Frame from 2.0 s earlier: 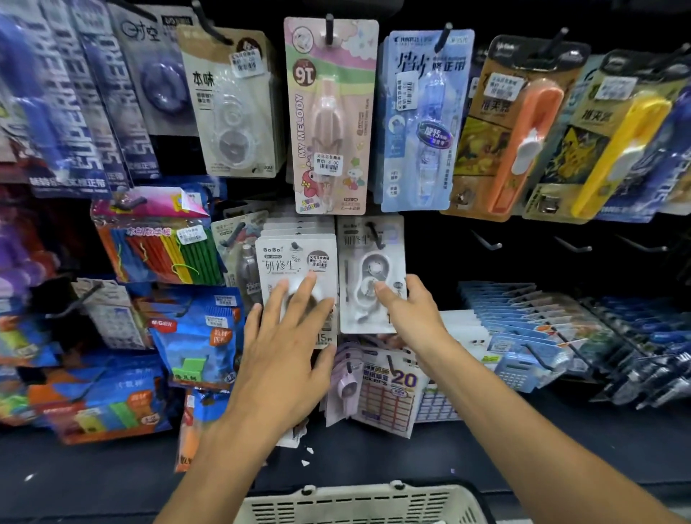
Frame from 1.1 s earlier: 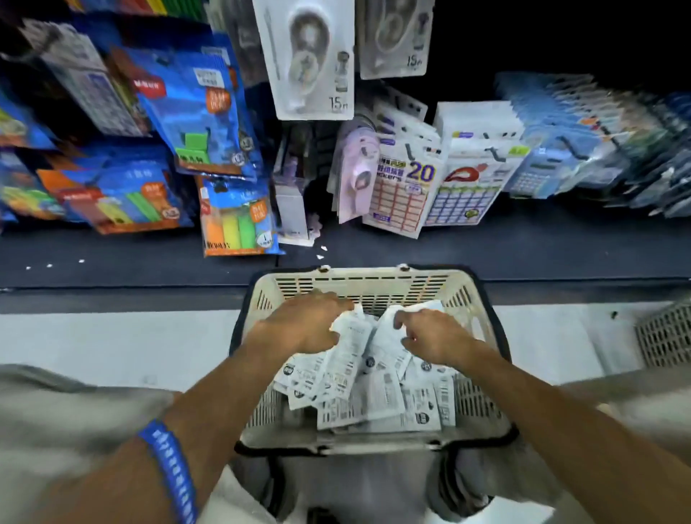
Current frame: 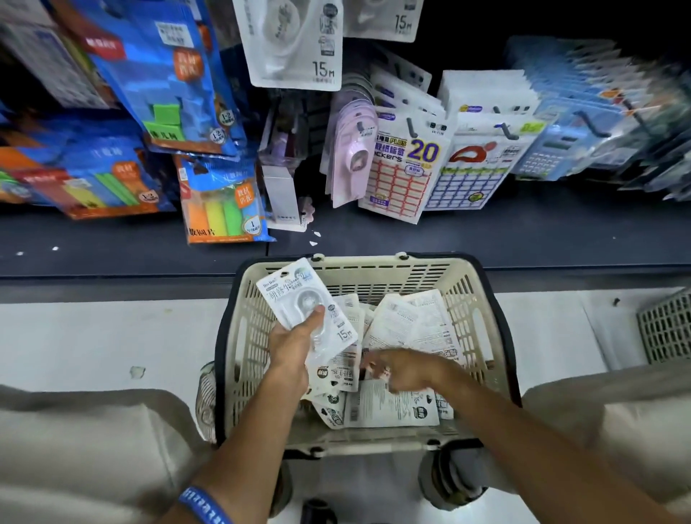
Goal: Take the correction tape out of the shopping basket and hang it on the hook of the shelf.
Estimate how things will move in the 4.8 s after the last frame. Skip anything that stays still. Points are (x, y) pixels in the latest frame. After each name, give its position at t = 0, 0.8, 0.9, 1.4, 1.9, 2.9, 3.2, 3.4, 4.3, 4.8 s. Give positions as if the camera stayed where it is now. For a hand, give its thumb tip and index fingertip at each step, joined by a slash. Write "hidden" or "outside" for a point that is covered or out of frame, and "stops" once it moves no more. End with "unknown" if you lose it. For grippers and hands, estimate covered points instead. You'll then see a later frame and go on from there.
white correction tape pack: (307, 310) (362, 326) (359, 326) (344, 364) (344, 334) (310, 324) (303, 314) (301, 315) (324, 321) (327, 325)
white correction tape pack: hidden hidden hidden (353, 429) (356, 394) (329, 379) (330, 368) (329, 368) (337, 382) (339, 384)
yellow correction tape pack: hidden hidden hidden hidden (434, 296) (345, 331) (337, 302) (328, 286) (337, 408) (338, 406)
yellow correction tape pack: hidden hidden hidden hidden hidden hidden (389, 294) (362, 305) (362, 328) hidden
left hand: (327, 311)/(312, 306) (365, 352)/(352, 322) (371, 344)/(359, 315) (368, 367)/(344, 334) (357, 346)/(343, 316) (324, 330)/(315, 315) (321, 324)/(310, 310) (318, 321)/(315, 307) (333, 323)/(337, 323) (340, 320)/(334, 313)
right hand: (395, 390)/(360, 365) (386, 315)/(380, 320) (374, 287)/(367, 294) (444, 350)/(411, 313) (427, 274)/(427, 274) (387, 336)/(371, 321) (403, 283)/(394, 282) (370, 293)/(362, 289) (404, 368)/(419, 325) (424, 345)/(424, 318)

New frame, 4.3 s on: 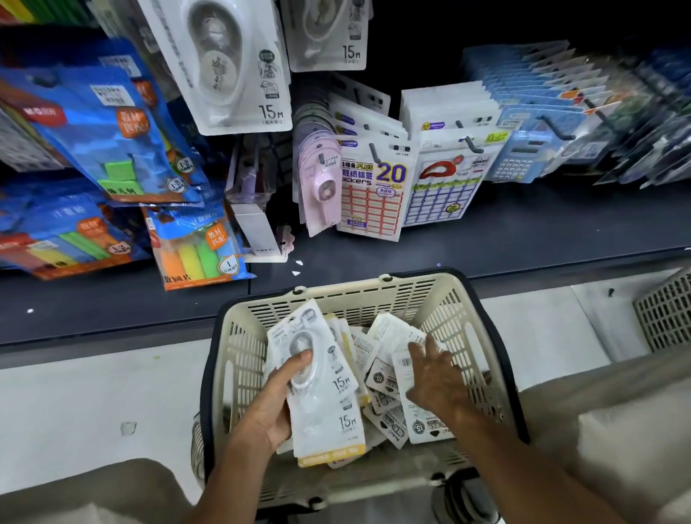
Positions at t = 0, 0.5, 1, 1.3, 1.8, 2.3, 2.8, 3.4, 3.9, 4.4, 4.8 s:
white correction tape pack: (310, 360) (313, 362) (351, 276) (295, 176) (352, 101) (290, 12) (292, 11) outside (351, 34) (372, 82) (318, 42)
white correction tape pack: (329, 425) (333, 426) (362, 364) (327, 311) (261, 266) (338, 185) (375, 205) (402, 189) (413, 207) (423, 217) (374, 195)
yellow correction tape pack: (331, 454) (335, 453) (364, 398) (313, 345) (326, 301) (345, 235) (424, 257) (452, 229) (477, 245) (476, 251) (415, 224)
yellow correction tape pack: (350, 362) hidden hidden hidden hidden (433, 0) outside outside outside outside outside
yellow correction tape pack: hidden (421, 384) (452, 230) (474, 83) hidden outside outside outside hidden hidden hidden
left hand: (318, 362)/(325, 359) (325, 358)/(321, 348) (381, 274)/(352, 234) (359, 189)/(342, 138) (379, 172)/(400, 128) outside/(329, 38) outside/(357, 22) (276, 20)/(344, 33) (338, 24)/(378, 46) (408, 56)/(411, 73) (306, 34)/(334, 26)
right hand: (402, 393)/(413, 344) (419, 367)/(417, 338) (435, 195)/(438, 187) (439, 110)/(446, 121) (455, 106)/(427, 97) outside (626, 9)/(627, 13) outside/(677, 4) (464, 56)/(431, 93) (444, 109)/(427, 91) (589, 11)/outside

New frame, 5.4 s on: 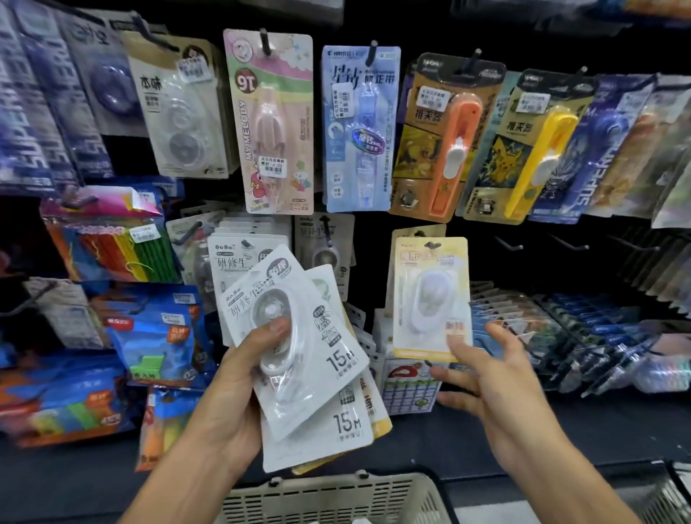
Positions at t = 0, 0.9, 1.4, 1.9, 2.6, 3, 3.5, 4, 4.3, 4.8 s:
white correction tape pack: (297, 340) (291, 341) (302, 343) (328, 361) (330, 312) (331, 307) (297, 247) (297, 247) hidden hidden
white correction tape pack: (322, 430) (341, 396) (341, 408) (309, 463) (203, 334) (225, 334) (259, 322) (344, 307) (329, 265) (329, 265)
yellow correction tape pack: (373, 416) (411, 310) (442, 304) (414, 267) stops
left hand: (287, 334)/(306, 319) (283, 324)/(290, 301) (294, 335)/(296, 308) (351, 380)/(334, 338) (197, 313)/(193, 289) (211, 309)/(205, 290) (254, 307)/(251, 283) (277, 335)/(272, 281) (269, 348)/(265, 282) outside
right hand: (441, 340)/(469, 315) (446, 325)/(424, 337) (478, 314)/(468, 329) (342, 379)/(356, 353) (369, 324)/(370, 327) (376, 315)/(381, 323) (290, 377)/(292, 345) (345, 333)/(338, 324) (338, 370)/(350, 334) outside

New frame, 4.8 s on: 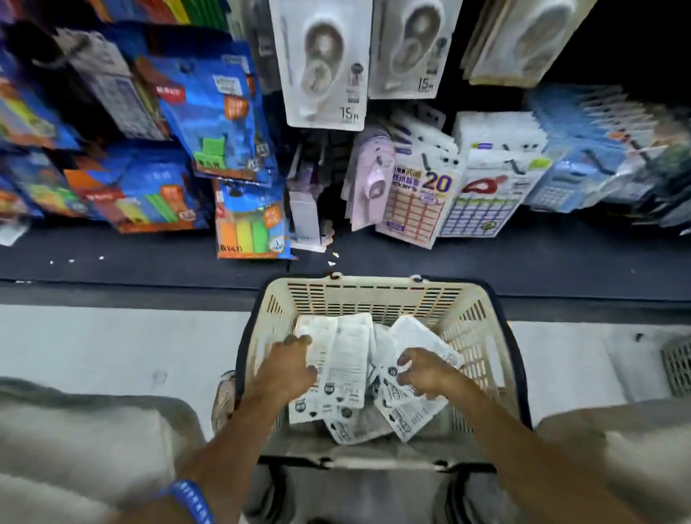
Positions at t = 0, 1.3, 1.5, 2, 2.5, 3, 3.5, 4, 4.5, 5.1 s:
white correction tape pack: hidden hidden (342, 411) (358, 434) (373, 379) (444, 224) (468, 131) outside (476, 21) outside
white correction tape pack: (348, 362) (346, 369) (346, 362) (363, 361) (373, 287) (487, 95) (439, 99) (402, 101) outside (407, 57)
white correction tape pack with price sticker: hidden hidden hidden hidden hidden hidden hidden hidden (278, 193) (303, 253)
white correction tape pack with price sticker: hidden hidden hidden hidden hidden hidden hidden hidden (318, 172) (379, 260)
left hand: (314, 371)/(311, 339) (347, 358)/(342, 350) (347, 344)/(341, 338) (347, 326)/(326, 339) (383, 303)/(369, 279) (404, 250)/(427, 103) (335, 179)/(417, 65) (388, 173)/(362, 80) (307, 95)/(253, 19) (394, 181)/(377, 115)
right hand: (401, 382)/(401, 371) (341, 364)/(341, 355) (339, 358)/(351, 344) (354, 363)/(351, 350) (363, 295)/(362, 271) (523, 100)/(430, 170) (502, 128)/(464, 126) outside/(560, 12) (503, 43)/(483, 47) (397, 93)/(383, 84)

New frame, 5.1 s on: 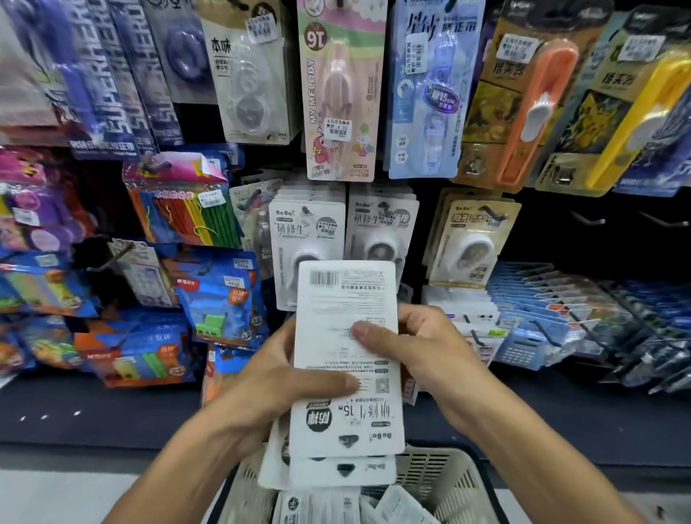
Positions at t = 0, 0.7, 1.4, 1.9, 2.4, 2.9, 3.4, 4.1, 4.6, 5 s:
white correction tape pack: (347, 357) (372, 316) (389, 264) (387, 234) (387, 234) (387, 234) hidden hidden hidden hidden
white correction tape pack with price sticker: (275, 465) (340, 414) (307, 396) (330, 342) (354, 284) (356, 272) (396, 275) (376, 245) (380, 190) hidden
white correction tape pack with price sticker: (343, 470) (296, 323) (262, 295) (319, 303) (309, 312) (296, 323) (288, 300) (298, 300) (378, 273) (385, 274)
left hand: (354, 399)/(346, 326) (320, 335)/(339, 317) (301, 314)/(292, 286) (320, 348)/(321, 289) (289, 293)/(264, 264) (295, 301)/(304, 282) (268, 290)/(278, 276) (284, 285)/(289, 275) (331, 291)/(328, 264) (335, 315)/(324, 257)
right hand: (356, 326)/(347, 315) (395, 326)/(384, 301) (413, 296)/(409, 297) (405, 312)/(396, 320) (374, 335)/(386, 321) (381, 315)/(369, 306) (412, 313)/(406, 310) (384, 288)/(362, 239) (383, 281)/(388, 264) (390, 281)/(393, 266)

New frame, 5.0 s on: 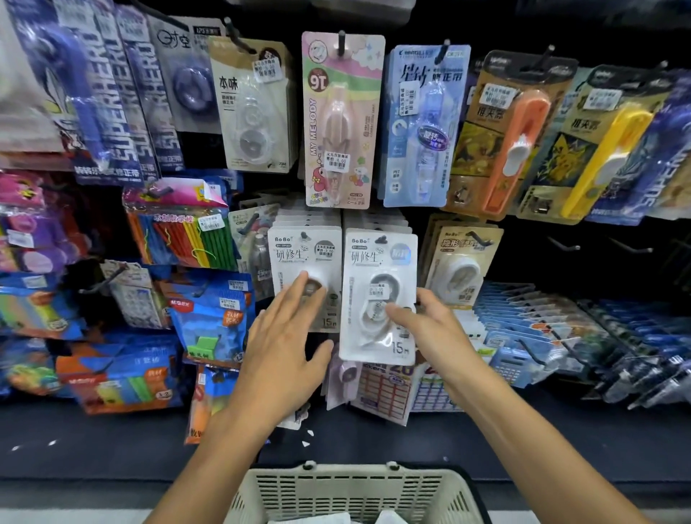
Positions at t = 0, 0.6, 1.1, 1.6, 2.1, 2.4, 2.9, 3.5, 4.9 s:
white correction tape pack with price sticker: (379, 296) (372, 330) stops
bunch of yellow correction tape packs: hidden outside outside outside outside outside (375, 511) (394, 410) (392, 385)
left hand: (331, 336)/(321, 279) outside outside outside outside outside (349, 502)/(354, 498) (358, 400)/(348, 372) (379, 385)/(369, 358)
right hand: (384, 302)/(386, 288) outside outside outside outside outside outside/(385, 489) (441, 381)/(436, 381) (410, 400)/(389, 362)

